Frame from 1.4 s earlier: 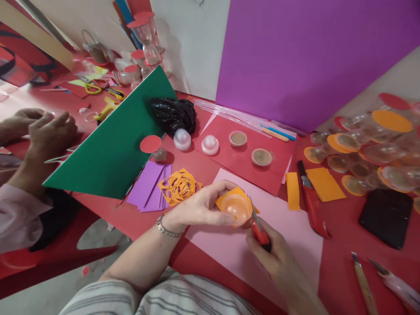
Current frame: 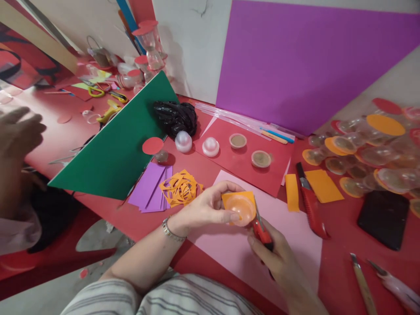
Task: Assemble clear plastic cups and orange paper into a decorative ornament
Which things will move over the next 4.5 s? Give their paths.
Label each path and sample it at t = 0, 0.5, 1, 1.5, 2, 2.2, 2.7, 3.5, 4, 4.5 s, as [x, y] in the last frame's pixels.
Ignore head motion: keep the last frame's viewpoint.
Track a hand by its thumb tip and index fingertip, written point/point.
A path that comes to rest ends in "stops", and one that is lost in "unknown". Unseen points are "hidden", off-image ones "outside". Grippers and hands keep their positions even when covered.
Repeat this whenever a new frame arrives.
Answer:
left hand: [244, 220]/[243, 196] [244, 210]/[243, 186] [252, 220]/[246, 199] [251, 220]/[246, 199] [251, 224]/[244, 202] [247, 221]/[243, 201] [249, 224]/[251, 202] [247, 226]/[245, 196] [245, 227]/[249, 198] [241, 223]/[244, 191]
right hand: [247, 233]/[244, 236] [249, 229]/[252, 236] [251, 227]/[254, 234] [250, 229]/[255, 238] [249, 232]/[253, 238] [249, 230]/[252, 236] [249, 231]/[251, 236] [248, 232]/[249, 236] [247, 233]/[251, 239] [246, 233]/[250, 235]

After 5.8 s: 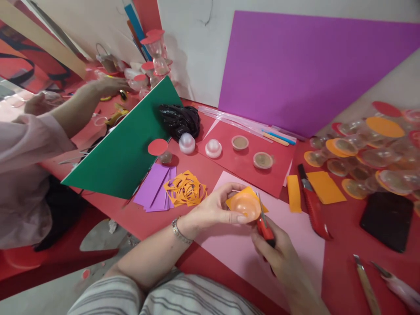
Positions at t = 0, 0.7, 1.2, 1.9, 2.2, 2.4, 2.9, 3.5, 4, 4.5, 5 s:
clear plastic cup piece with orange paper base: [245, 206] [242, 209] [241, 211] [242, 210] [241, 212] [242, 208] [240, 202] [241, 206] [239, 208] [237, 209] [242, 206]
left hand: [251, 223]/[247, 193] [252, 227]/[247, 197] [251, 231]/[247, 196] [248, 229]/[247, 191] [248, 233]/[248, 192] [246, 227]/[244, 186] [246, 214]/[242, 184] [245, 219]/[244, 188] [245, 222]/[242, 187] [244, 229]/[246, 188] [246, 217]/[245, 186]
right hand: [249, 228]/[254, 237] [252, 232]/[254, 238] [250, 232]/[249, 234] [251, 232]/[251, 236] [251, 232]/[253, 240] [251, 231]/[251, 238] [248, 229]/[246, 229] [250, 231]/[251, 236] [250, 233]/[252, 237] [250, 236]/[250, 239] [251, 231]/[251, 233]

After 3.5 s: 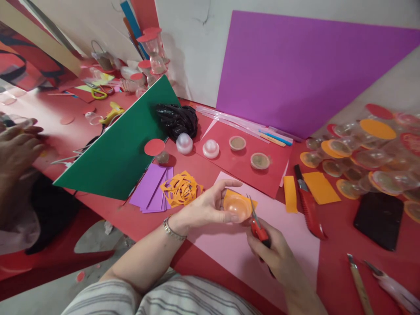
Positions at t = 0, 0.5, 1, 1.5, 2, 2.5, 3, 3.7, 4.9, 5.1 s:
left hand: [242, 220]/[241, 188] [242, 223]/[240, 187] [241, 230]/[243, 189] [243, 218]/[242, 187] [250, 221]/[246, 199] [248, 221]/[248, 199] [248, 224]/[245, 198] [246, 227]/[247, 197] [247, 233]/[247, 205] [248, 234]/[247, 204]
right hand: [247, 232]/[248, 236] [247, 233]/[249, 237] [247, 236]/[247, 239] [248, 231]/[248, 233] [247, 228]/[252, 234] [248, 228]/[252, 234] [249, 229]/[256, 237] [249, 231]/[246, 232] [248, 232]/[250, 236] [247, 231]/[248, 234]

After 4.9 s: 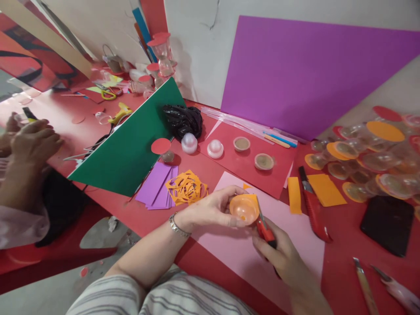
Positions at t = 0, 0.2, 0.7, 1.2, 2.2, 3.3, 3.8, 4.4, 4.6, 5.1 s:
left hand: [250, 230]/[250, 203] [251, 231]/[251, 202] [251, 223]/[249, 202] [251, 222]/[248, 200] [249, 219]/[249, 198] [253, 216]/[246, 198] [250, 220]/[245, 201] [250, 223]/[245, 202] [251, 223]/[246, 203] [246, 216]/[243, 199]

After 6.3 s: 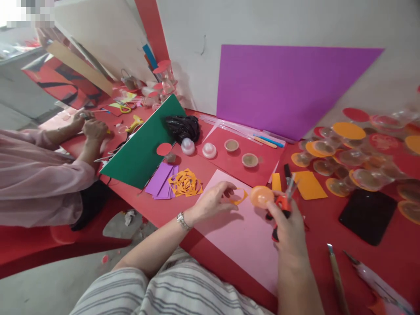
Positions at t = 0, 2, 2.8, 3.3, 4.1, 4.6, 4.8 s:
clear plastic cup piece with orange paper base: [262, 198] [239, 215] [240, 208] [241, 208] [241, 211] stops
red-handled scissors: [284, 203] [275, 239] [281, 248] [285, 252] stops
left hand: [241, 210]/[237, 192] [247, 231]/[245, 206] [241, 222]/[242, 200] [241, 215]/[240, 204] [239, 217]/[237, 207] stops
right hand: [266, 199]/[271, 196] [260, 238]/[271, 228] [269, 240]/[275, 228] [237, 207]/[239, 205] [241, 213]/[239, 205] [239, 212]/[241, 206] [237, 212]/[241, 207]

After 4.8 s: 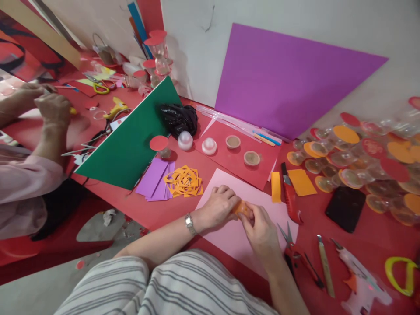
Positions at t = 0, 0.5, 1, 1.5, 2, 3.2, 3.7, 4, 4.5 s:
left hand: [239, 218]/[238, 204] [242, 220]/[236, 205] [241, 225]/[237, 205] [238, 224]/[237, 206] [239, 229]/[237, 206] [244, 227]/[238, 206] [241, 228]/[241, 205] [237, 232]/[240, 204] [235, 230]/[237, 203]

